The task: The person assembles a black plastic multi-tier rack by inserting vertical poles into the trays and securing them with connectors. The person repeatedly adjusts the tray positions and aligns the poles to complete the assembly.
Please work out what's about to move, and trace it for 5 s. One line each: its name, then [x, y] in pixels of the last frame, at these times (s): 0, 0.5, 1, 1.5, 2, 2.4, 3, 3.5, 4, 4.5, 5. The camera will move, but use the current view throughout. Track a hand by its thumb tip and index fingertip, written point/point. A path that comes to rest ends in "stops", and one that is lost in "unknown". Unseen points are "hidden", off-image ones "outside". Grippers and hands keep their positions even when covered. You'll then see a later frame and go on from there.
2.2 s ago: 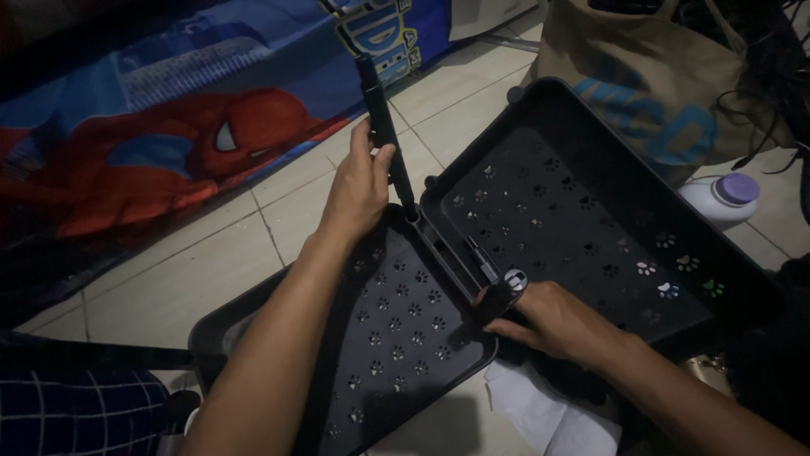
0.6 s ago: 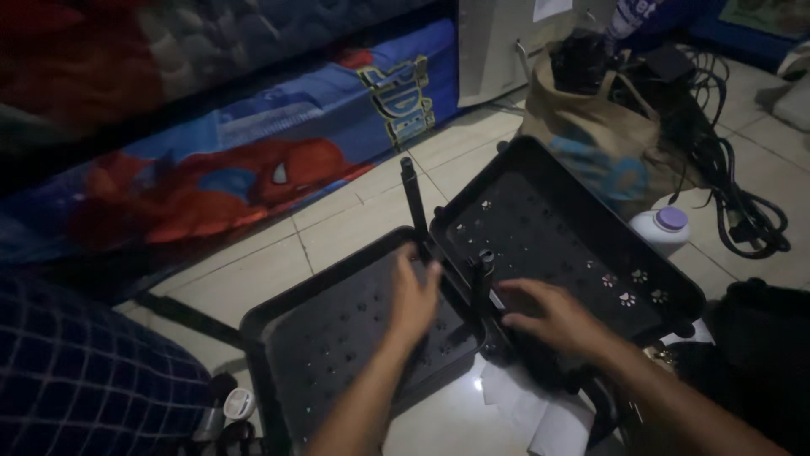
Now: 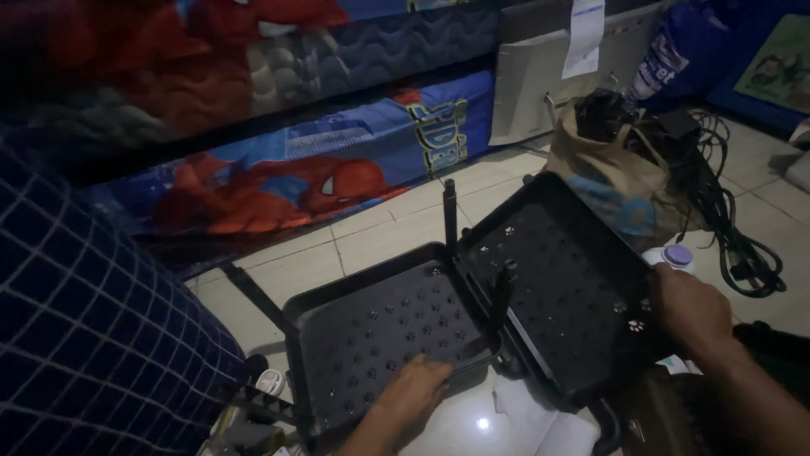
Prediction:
black rack base tray with upright poles: [386, 332] [347, 410] stops
black paw-print tray: [563, 289] [633, 183] [480, 239] [349, 212] [369, 208] [388, 241] [397, 251] [390, 248] [391, 250] [393, 251] [395, 244]
left hand: [445, 392]/[444, 386] [414, 298]/[412, 287] [287, 249]/[307, 241] [178, 303]/[205, 292] [177, 299]/[218, 301] [211, 304]/[252, 315] [217, 302]/[263, 314] [208, 338]/[247, 347] [207, 345]/[253, 360] [204, 347]/[256, 362] [210, 336]/[259, 338]
right hand: [654, 280]/[660, 280] [739, 234]/[751, 236] [616, 127]/[623, 108] [435, 322]/[425, 258] [505, 188]/[540, 158] [525, 225]/[540, 241] [537, 234]/[540, 256] [535, 231]/[540, 247] [538, 235]/[541, 256] [545, 229]/[551, 257] [536, 229]/[546, 241]

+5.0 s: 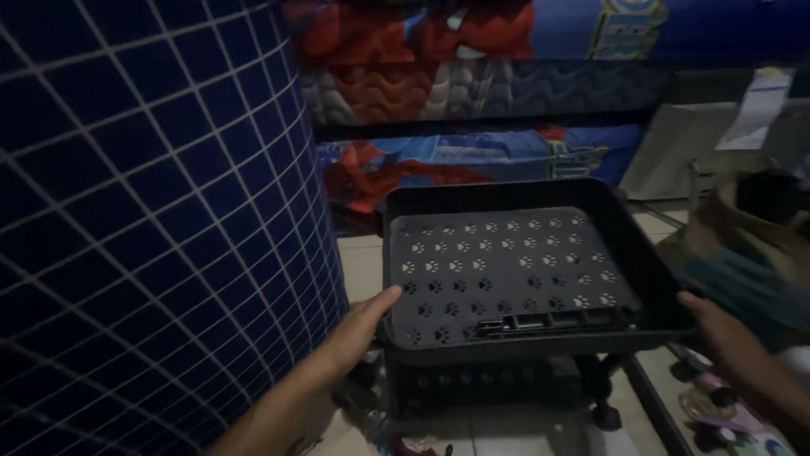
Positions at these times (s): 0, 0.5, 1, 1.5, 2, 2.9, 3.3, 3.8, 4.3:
black rack base tray with upright poles: [491, 386] [491, 386] [491, 386] [484, 375] [566, 403] [560, 407] [544, 396] [557, 403] [553, 385]
left hand: [389, 292]/[412, 308] [400, 296]/[424, 315] [403, 264]/[414, 275] [422, 238]/[391, 234] [461, 283]/[434, 254] [506, 282]/[474, 230] [597, 365]/[629, 313] stops
right hand: [684, 294]/[684, 310] [701, 299]/[685, 326] [707, 321]/[671, 344] [576, 446]/[591, 401] [642, 361]/[664, 336] [630, 351]/[644, 335] [634, 348]/[645, 346] [633, 351]/[646, 346] [636, 341]/[647, 331]

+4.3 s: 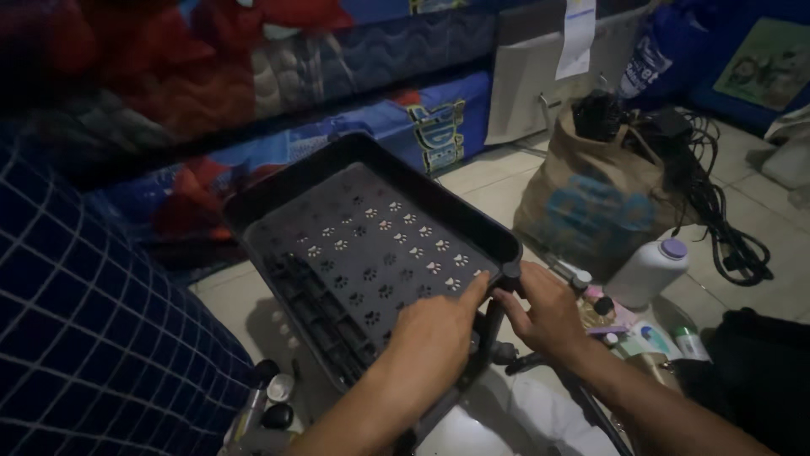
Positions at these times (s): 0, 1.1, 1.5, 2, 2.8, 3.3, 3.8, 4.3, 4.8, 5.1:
black rack base tray with upright poles: [418, 386] [430, 395] [452, 376] [397, 386] [402, 394] [439, 404] [417, 411] [386, 398] [386, 381] [383, 386]
black paw-print tray: [376, 260] [435, 269] [433, 257] [396, 265] [385, 263] [355, 257] [365, 272] [377, 280] [403, 278] [389, 282]
left hand: [458, 340]/[476, 279] [327, 322]/[354, 301] [430, 360]/[426, 316] [296, 368]/[293, 356] [279, 352]/[285, 289] [457, 366]/[461, 291] [475, 387]/[483, 327] [603, 341]/[564, 273] [639, 372]/[613, 307] [542, 393]/[513, 302]
right hand: [496, 299]/[503, 287] [436, 452]/[426, 402] [568, 305]/[582, 277] [532, 320]/[529, 291] [504, 359]/[495, 322] [449, 364]/[449, 350] [460, 378]/[457, 348] [505, 393]/[487, 397] [491, 407]/[480, 384] [516, 397]/[515, 360]

